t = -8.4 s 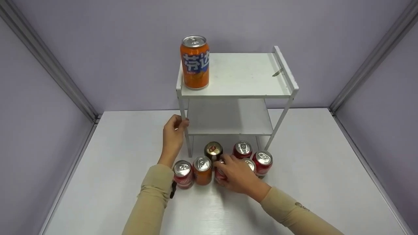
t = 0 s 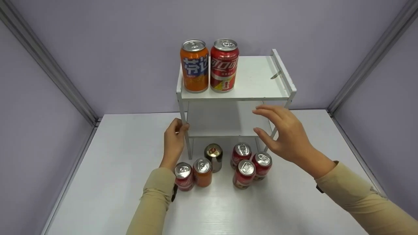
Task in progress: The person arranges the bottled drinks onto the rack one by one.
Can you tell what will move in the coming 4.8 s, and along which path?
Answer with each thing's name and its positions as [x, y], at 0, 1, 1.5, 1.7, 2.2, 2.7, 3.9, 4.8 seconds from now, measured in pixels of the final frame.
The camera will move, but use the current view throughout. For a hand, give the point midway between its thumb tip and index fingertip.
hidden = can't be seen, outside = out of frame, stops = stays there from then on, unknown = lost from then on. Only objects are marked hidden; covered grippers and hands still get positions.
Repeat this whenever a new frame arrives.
red Coca-Cola can: [261, 166] [261, 166] [261, 166] [261, 166] [261, 166] [262, 166] [264, 166] [273, 156]
right hand: [254, 119] [261, 156] [261, 158] [261, 160] [260, 160] [258, 162] [260, 160] [271, 150]

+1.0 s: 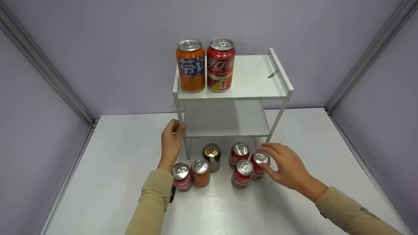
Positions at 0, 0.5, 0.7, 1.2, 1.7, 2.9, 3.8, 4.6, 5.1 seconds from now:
red Coca-Cola can: [259, 165] [259, 165] [259, 165] [260, 165] [260, 165] [262, 165] [271, 155] [277, 125] [274, 98]
right hand: [259, 155] [260, 157] [260, 159] [258, 160] [256, 161] [259, 159] [269, 149] [277, 116] [275, 85]

